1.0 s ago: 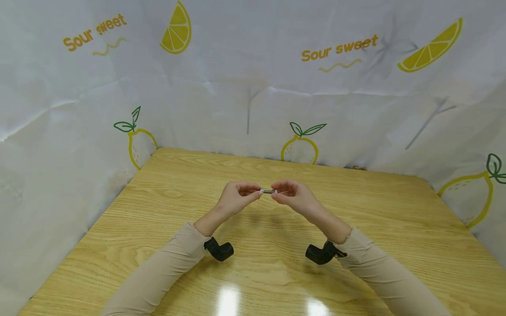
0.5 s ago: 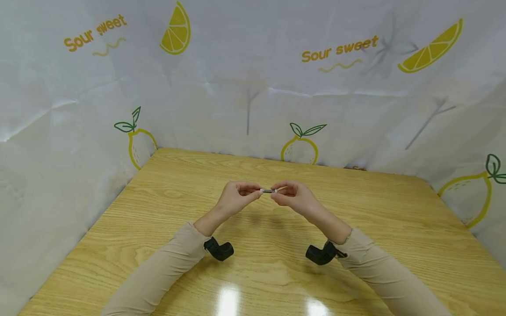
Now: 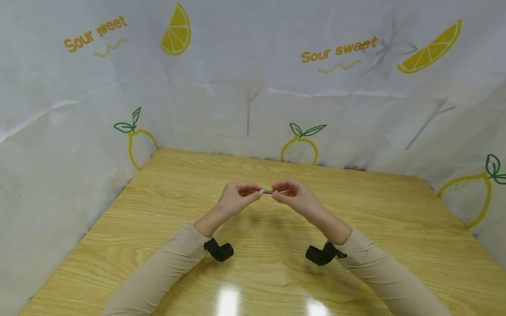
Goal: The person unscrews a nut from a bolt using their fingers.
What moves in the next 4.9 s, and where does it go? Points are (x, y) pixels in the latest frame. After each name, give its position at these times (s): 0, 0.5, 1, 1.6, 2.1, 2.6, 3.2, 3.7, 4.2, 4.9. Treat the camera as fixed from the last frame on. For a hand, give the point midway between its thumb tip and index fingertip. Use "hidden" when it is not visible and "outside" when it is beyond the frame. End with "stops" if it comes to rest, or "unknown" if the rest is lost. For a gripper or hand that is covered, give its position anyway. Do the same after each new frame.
silver metal bolt: (266, 191) (267, 191) (267, 191) (267, 191) (266, 191) (266, 191) (266, 192) (264, 193) (259, 196) (253, 199)
small silver nut: (274, 191) (276, 191) (275, 191) (276, 192) (275, 191) (275, 191) (277, 192) (279, 195) (282, 199) (289, 205)
left hand: (268, 192) (268, 192) (268, 193) (268, 192) (268, 192) (267, 192) (267, 192) (265, 193) (261, 196) (255, 199)
right hand: (278, 193) (279, 194) (279, 193) (279, 195) (279, 193) (280, 193) (282, 194) (283, 197) (288, 202) (295, 207)

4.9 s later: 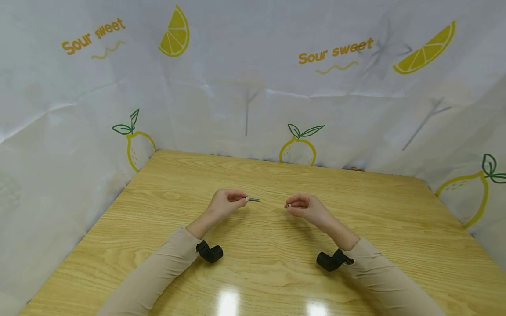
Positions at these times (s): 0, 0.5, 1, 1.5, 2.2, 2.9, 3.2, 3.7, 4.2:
silver metal bolt: (251, 199) (248, 203) (248, 204) (247, 206) (247, 208) (246, 211) stops
small silver nut: (287, 205) (290, 210) (292, 213) (294, 215) stops
left hand: (254, 200) (250, 202) (250, 203) (250, 206) (249, 207) (248, 210) (248, 211) stops
right hand: (293, 207) (296, 212) (298, 215) stops

